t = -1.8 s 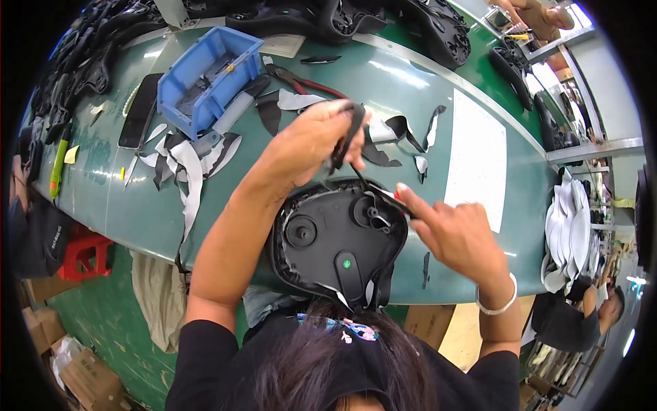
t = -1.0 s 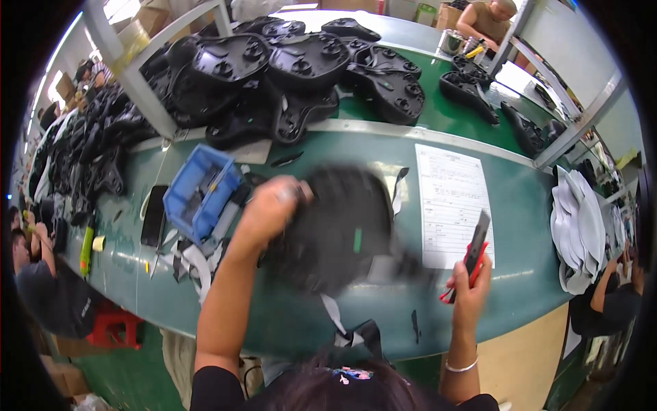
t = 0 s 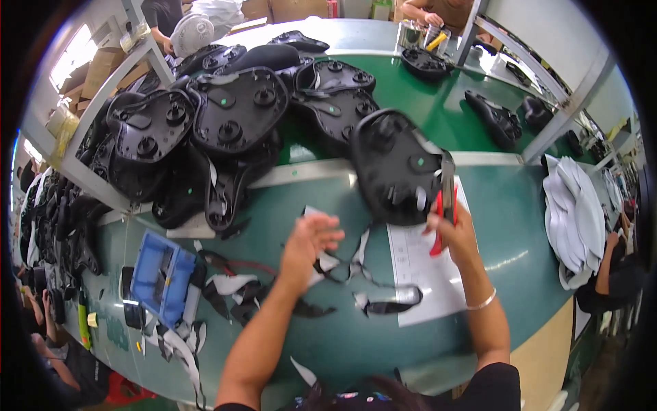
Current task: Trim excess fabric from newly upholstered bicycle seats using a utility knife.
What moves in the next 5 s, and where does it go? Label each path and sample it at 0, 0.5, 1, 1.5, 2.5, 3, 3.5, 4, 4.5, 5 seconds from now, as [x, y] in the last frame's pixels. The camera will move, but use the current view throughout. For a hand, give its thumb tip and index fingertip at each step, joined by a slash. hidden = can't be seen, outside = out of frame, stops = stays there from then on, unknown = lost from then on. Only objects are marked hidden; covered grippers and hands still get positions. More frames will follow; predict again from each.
red utility knife: [446, 211] [370, 335] [363, 384] [426, 298] [353, 335] [344, 331] [391, 360] [407, 388] [387, 328] [468, 142]
black bicycle seat: [398, 170] [277, 357] [280, 369] [295, 376] [286, 374] [297, 403] [314, 392] [331, 392] [310, 394] [205, 58]
black bicycle seat: [496, 118] [496, 118] [496, 118] [496, 118] [496, 118] [496, 118] [496, 118] [496, 118] [496, 118] [449, 114]
black and grey fabric strip: hidden hidden [343, 356] [379, 330] [288, 277] [245, 344] [292, 304] [276, 259] [280, 221] [280, 221]
left hand: [299, 221]/[328, 219] [258, 315]/[267, 292] [243, 346]/[243, 325] [253, 363]/[216, 348] [293, 324]/[287, 322] [226, 363]/[265, 363] [257, 341]/[263, 335] [196, 302]/[221, 326] [310, 345]/[299, 339] [253, 175]/[267, 184]
right hand: [430, 220]/[431, 206] [380, 349]/[373, 322] [366, 397]/[366, 373] [406, 310]/[414, 290] [368, 352]/[360, 325] [364, 334]/[332, 327] [413, 374]/[393, 355] [406, 401]/[412, 374] [361, 361]/[393, 310] [459, 134]/[463, 133]

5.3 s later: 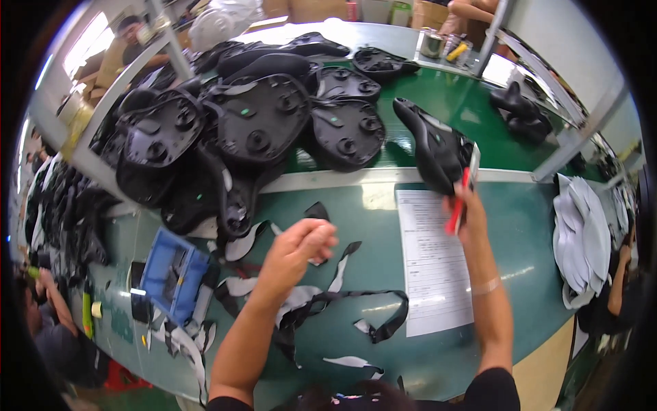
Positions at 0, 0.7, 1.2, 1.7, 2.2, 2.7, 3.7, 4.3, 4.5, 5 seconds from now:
red utility knife: [462, 195] [378, 346] [371, 389] [432, 311] [366, 352] [365, 371] [376, 367] [385, 403] [388, 366] [470, 171]
black bicycle seat: [439, 149] [289, 367] [292, 372] [304, 373] [301, 380] [303, 373] [333, 375] [336, 364] [323, 380] [267, 65]
black and grey fabric strip: hidden hidden [350, 344] [386, 328] [337, 343] [239, 323] [178, 359] [130, 295] [343, 232] [343, 232]
left hand: [322, 228]/[333, 231] [282, 317]/[287, 301] [262, 336]/[267, 328] [262, 360]/[225, 342] [338, 350]/[323, 354] [224, 321]/[229, 337] [143, 356]/[188, 373] [157, 293]/[159, 292] [303, 323]/[284, 298] [265, 162]/[278, 156]
right hand: [458, 187]/[456, 183] [390, 359]/[379, 341] [372, 400]/[375, 378] [415, 326]/[424, 290] [383, 370]/[367, 350] [374, 391]/[368, 369] [397, 382]/[380, 361] outside/[391, 394] [361, 388]/[394, 353] [456, 175]/[461, 167]

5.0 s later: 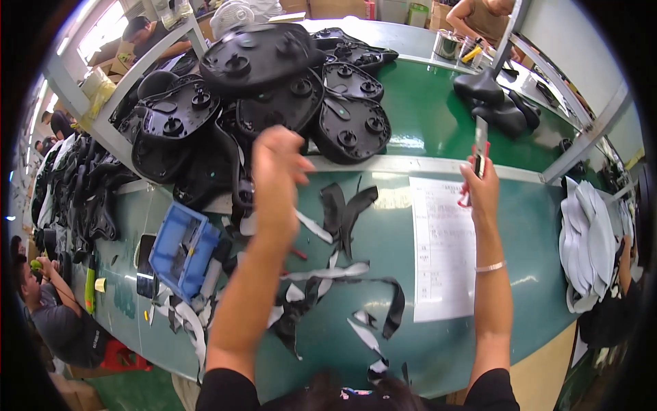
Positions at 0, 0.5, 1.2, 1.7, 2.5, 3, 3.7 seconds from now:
red utility knife: [477, 162] [387, 63] [436, 256] [395, 311] [415, 294] [374, 330] [369, 356]
black bicycle seat: [364, 55] [365, 48] [361, 262] [305, 327] [308, 353] [310, 359] [304, 338]
black and grey fabric strip: hidden hidden hidden hidden [388, 309] [331, 304] [274, 253]
left hand: [282, 137]/[294, 134] [381, 237]/[376, 239] [326, 211]/[347, 220] [309, 270]/[308, 263] [254, 333]/[225, 318] [344, 327]/[334, 329] [284, 264]/[282, 269]
right hand: [464, 165]/[469, 158] [375, 61]/[380, 60] [425, 277]/[425, 258] [401, 327]/[381, 311] [395, 307]/[417, 271] [390, 347]/[374, 323] [379, 376]/[376, 347]

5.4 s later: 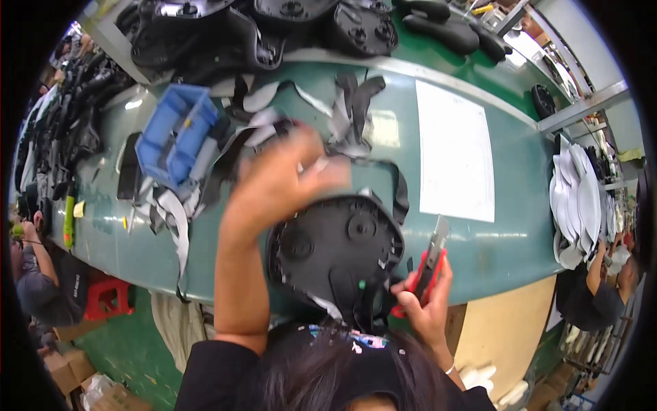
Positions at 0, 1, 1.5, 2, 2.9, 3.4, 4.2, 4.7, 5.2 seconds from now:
red utility knife: [428, 269] [429, 12] [336, 248] [406, 202] [408, 180] [381, 218] [387, 225] [378, 259] [385, 234]
black bicycle seat: [337, 257] outside hidden hidden hidden hidden hidden hidden hidden
black bicycle seat: [423, 9] outside [371, 148] [313, 195] [318, 242] [322, 251] [315, 238] [309, 231] [315, 202]
black and grey fabric strip: [257, 139] [274, 125] stops
black and grey fabric strip: hidden hidden hidden hidden [375, 200] [343, 210] [377, 214] [284, 165] [302, 126]
left hand: [334, 174]/[314, 164] [362, 130]/[355, 118] [339, 94]/[363, 115] [322, 135]/[315, 136] [265, 214]/[228, 190] [351, 223]/[332, 226] [376, 217]/[357, 212] [278, 138]/[294, 158] [314, 118]/[307, 133]
right hand: [400, 292]/[430, 253] outside [372, 240]/[355, 234] [412, 216]/[389, 190] [389, 198]/[398, 170] [401, 247]/[382, 215] [388, 247]/[384, 211] [383, 281]/[389, 244] [394, 254]/[390, 221]

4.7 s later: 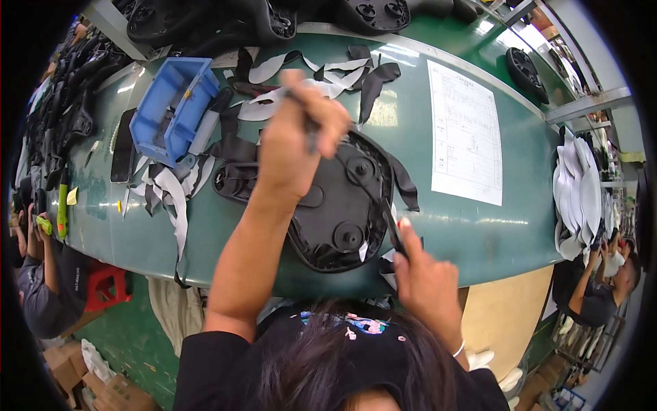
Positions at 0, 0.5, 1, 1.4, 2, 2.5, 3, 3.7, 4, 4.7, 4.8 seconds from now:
red utility knife: [396, 236] [405, 211] [408, 218] [404, 191] [410, 259] [410, 239] [438, 241] [443, 34] [451, 14] [476, 171] [442, 185]
black bicycle seat: [328, 203] [331, 177] [336, 232] [342, 232] [346, 240] [344, 242] outside outside outside outside hidden
black bicycle seat: outside outside outside outside outside outside outside outside outside [366, 129] [321, 166]
black and grey fabric strip: [313, 128] [327, 95] [250, 163] [353, 198] [263, 111] [300, 123] [317, 166] hidden hidden hidden hidden
left hand: [310, 100]/[323, 123] [340, 88]/[331, 103] [202, 95]/[220, 143] [341, 198]/[337, 191] [224, 45]/[204, 109] [291, 85]/[322, 91] [314, 152]/[314, 150] [371, 133]/[374, 100] [376, 145]/[382, 117] [330, 98]/[325, 84] [294, 119]/[301, 120]
right hand: [400, 260]/[408, 222] [413, 232]/[411, 198] [418, 237]/[401, 204] [418, 207]/[397, 172] [406, 283]/[420, 246] [420, 260]/[418, 221] [406, 259]/[445, 215] [438, 26]/[437, 24] [450, 4]/[443, 1] [463, 179]/[475, 151] [438, 199]/[446, 164]

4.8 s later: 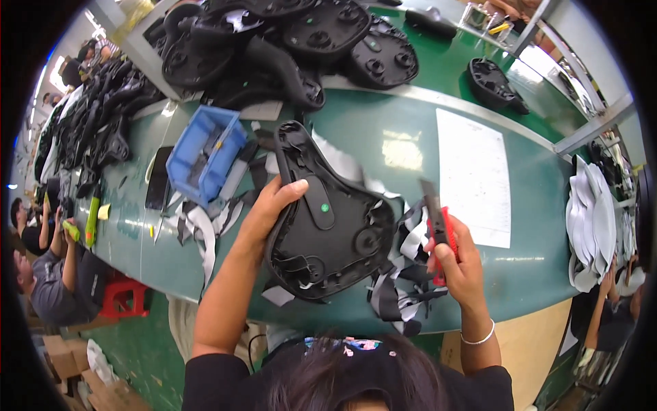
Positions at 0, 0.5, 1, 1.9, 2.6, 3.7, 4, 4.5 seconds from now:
red utility knife: [437, 234] [399, 247] [385, 239] [404, 259] [406, 265] [363, 235] [417, 243] [376, 239]
black bicycle seat: [326, 221] [314, 236] [303, 269] [313, 270] [314, 274] [323, 284] [320, 281] [315, 265]
black and grey fabric strip: hidden hidden hidden hidden hidden hidden [376, 273] [362, 249]
left hand: [301, 181]/[310, 177] [313, 187]/[313, 191] [278, 240]/[276, 227] [330, 224]/[320, 215] [325, 223]/[314, 219] [316, 235]/[304, 235] [311, 232]/[300, 232] [360, 238]/[359, 233]
right hand: [434, 248]/[442, 214] [409, 270]/[394, 239] [364, 264]/[386, 216] [418, 275]/[384, 252] [418, 286]/[388, 257] [379, 241]/[372, 210] [400, 281]/[392, 250] [362, 278]/[370, 237]

